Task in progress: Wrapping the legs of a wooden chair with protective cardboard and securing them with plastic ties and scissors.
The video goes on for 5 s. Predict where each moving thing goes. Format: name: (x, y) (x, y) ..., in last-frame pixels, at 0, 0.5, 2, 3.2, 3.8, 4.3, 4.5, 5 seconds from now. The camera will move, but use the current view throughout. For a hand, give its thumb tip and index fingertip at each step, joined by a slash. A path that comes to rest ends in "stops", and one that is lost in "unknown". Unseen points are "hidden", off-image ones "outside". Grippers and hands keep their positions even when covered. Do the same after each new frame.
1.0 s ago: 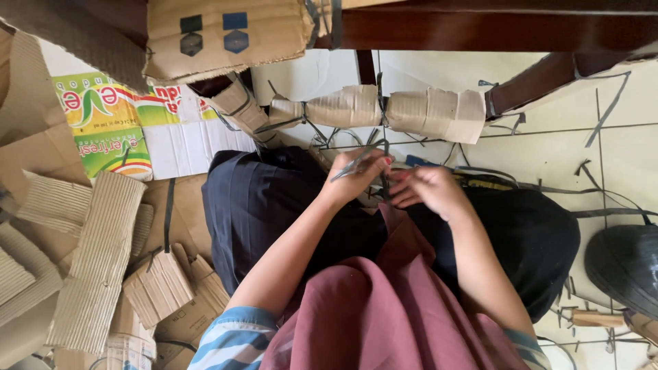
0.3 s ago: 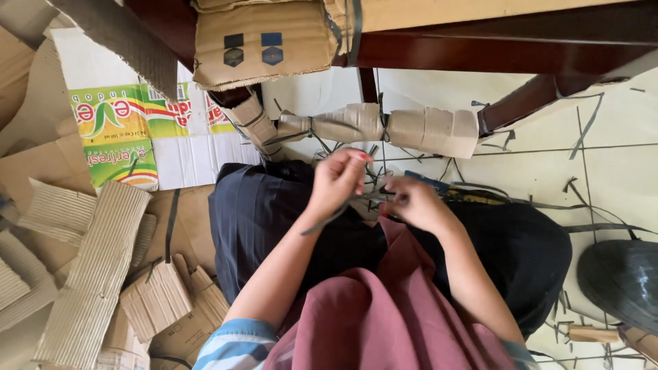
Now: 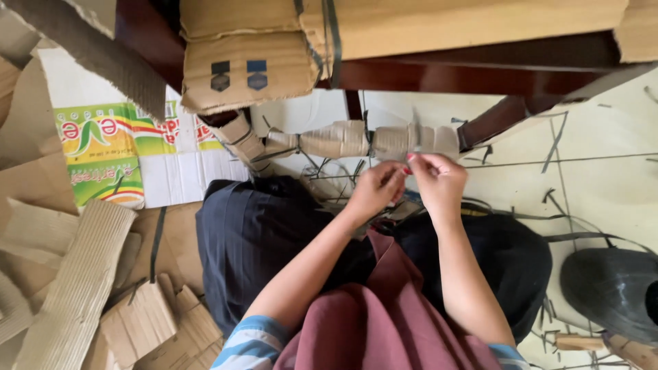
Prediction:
black plastic tie strip: (410, 160) (417, 180) (420, 170) (443, 162) (434, 148) (426, 147) (425, 154) (426, 155)
left hand: (402, 174)/(409, 171) (410, 185)/(415, 181) (410, 182)/(416, 180) (439, 161)/(445, 148) (432, 153)/(437, 149) (425, 156)/(426, 148) (419, 165)/(418, 119) (411, 165)/(413, 166)
right hand: (414, 158)/(413, 158) (413, 147)/(430, 130) (435, 160)/(433, 144) (438, 177)/(444, 175) (438, 157)/(438, 146) (436, 160)/(431, 161) stops

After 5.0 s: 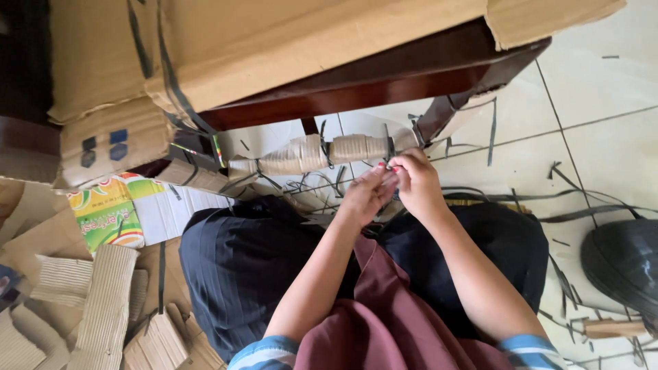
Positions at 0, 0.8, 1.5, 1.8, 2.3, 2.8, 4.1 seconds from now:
black plastic tie strip: (389, 155) (385, 158) (384, 150) (387, 144) (392, 137) (384, 139) (385, 150)
left hand: (380, 167)/(385, 167) (379, 186)/(382, 194) (385, 144)/(381, 135) (384, 139)/(385, 135) (387, 146)/(384, 141) (384, 145)/(378, 143) (370, 139)/(368, 142)
right hand: (396, 163)/(391, 165) (391, 131)/(383, 134) (379, 162)/(378, 160) (392, 150)/(387, 153) (392, 142)/(392, 142) (393, 148)/(390, 144) (400, 162)/(402, 165)

